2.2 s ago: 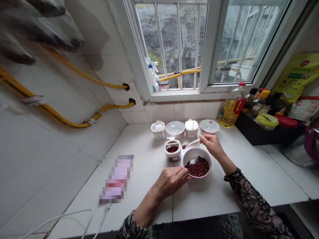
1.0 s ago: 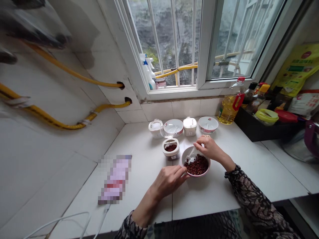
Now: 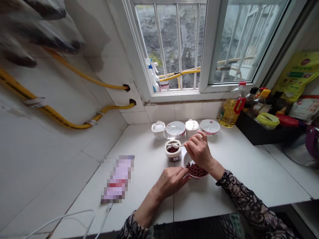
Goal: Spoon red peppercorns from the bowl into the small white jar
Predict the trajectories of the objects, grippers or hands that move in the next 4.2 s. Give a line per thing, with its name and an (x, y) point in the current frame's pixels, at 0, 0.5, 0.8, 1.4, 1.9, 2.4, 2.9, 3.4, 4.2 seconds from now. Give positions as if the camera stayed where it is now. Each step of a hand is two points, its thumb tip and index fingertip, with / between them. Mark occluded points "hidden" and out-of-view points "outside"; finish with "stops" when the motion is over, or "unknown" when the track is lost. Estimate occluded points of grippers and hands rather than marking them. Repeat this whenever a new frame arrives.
small white plastic spoon: (180, 146) (197, 152) (194, 157) (193, 158) (193, 159) (193, 160) (194, 157) (185, 142) (196, 152)
right hand: (185, 143)/(186, 149) (198, 145)/(204, 152) (194, 148)/(201, 156) (197, 146)/(201, 155) (195, 148)/(202, 155) (194, 149)/(201, 157) (197, 146)/(202, 155) (192, 138)/(192, 145) (197, 144)/(197, 149)

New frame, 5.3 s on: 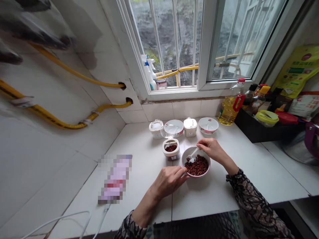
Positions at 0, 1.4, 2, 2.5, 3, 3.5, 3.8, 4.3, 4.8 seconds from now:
small white plastic spoon: (193, 153) (193, 148) (186, 140) (191, 155) (193, 152) (182, 140) (186, 142) (192, 155) (193, 154)
right hand: (197, 144)/(196, 148) (197, 140)/(199, 144) (194, 138)/(191, 140) (195, 149)/(191, 151) (199, 145)/(197, 147) (190, 139)/(188, 139) (195, 138)/(193, 139) (198, 149)/(193, 151) (199, 148)/(196, 149)

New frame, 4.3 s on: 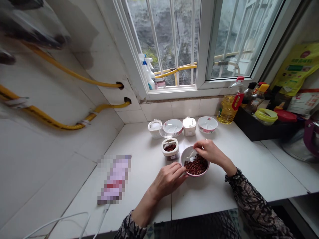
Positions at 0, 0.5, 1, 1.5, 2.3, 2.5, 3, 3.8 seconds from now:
small white plastic spoon: (191, 154) (192, 153) (190, 147) (181, 142) (193, 154) (193, 155) (193, 153) (193, 152)
left hand: (188, 174)/(187, 171) (187, 175)/(187, 172) (187, 175)/(187, 173) (188, 174)/(187, 172) (173, 168)/(183, 166) (176, 171)/(185, 170) (183, 173)/(186, 173) (184, 172)/(186, 173)
right hand: (197, 148)/(192, 150) (199, 147)/(196, 148) (196, 141)/(195, 142) (187, 140)/(184, 142) (198, 148)/(194, 151) stops

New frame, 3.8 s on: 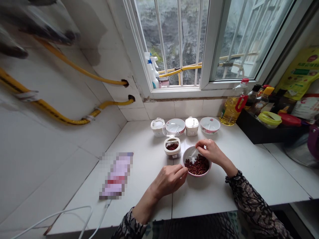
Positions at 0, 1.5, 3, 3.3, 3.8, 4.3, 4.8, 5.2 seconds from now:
small white plastic spoon: (194, 152) (193, 155) (188, 140) (198, 150) (194, 154) (193, 155) (195, 151) (182, 141)
right hand: (198, 147)/(195, 149) (198, 148)/(194, 152) (197, 138)/(193, 139) (203, 145)/(199, 147) (200, 148)/(197, 151) (199, 151)/(195, 153) (200, 146)/(199, 147) (188, 141)/(185, 142)

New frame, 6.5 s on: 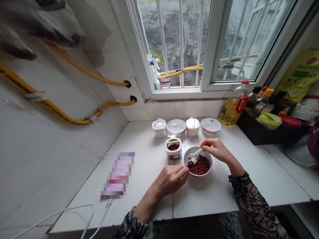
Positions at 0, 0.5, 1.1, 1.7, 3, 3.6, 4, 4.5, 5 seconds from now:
small white plastic spoon: (196, 153) (188, 141) (197, 146) (195, 156) (190, 140) (199, 148) (194, 158) (197, 153) (196, 156)
right hand: (202, 147)/(200, 149) (196, 138)/(195, 139) (203, 141)/(200, 142) (201, 150)/(196, 152) (198, 138)/(196, 138) (205, 142)/(201, 144) (199, 152)/(194, 155) (202, 147)/(200, 149) (202, 150)/(198, 152)

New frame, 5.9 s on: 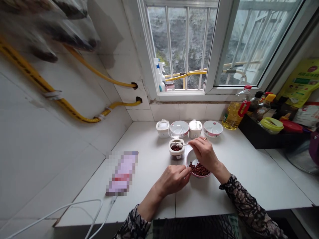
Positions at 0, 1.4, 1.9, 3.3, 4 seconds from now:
small white plastic spoon: (185, 145) (199, 154) (197, 147) (198, 156) (193, 140)
right hand: (191, 143)/(187, 146) (204, 148)/(201, 151) (203, 141)/(201, 142) (203, 149)/(201, 151) (201, 137)/(199, 137)

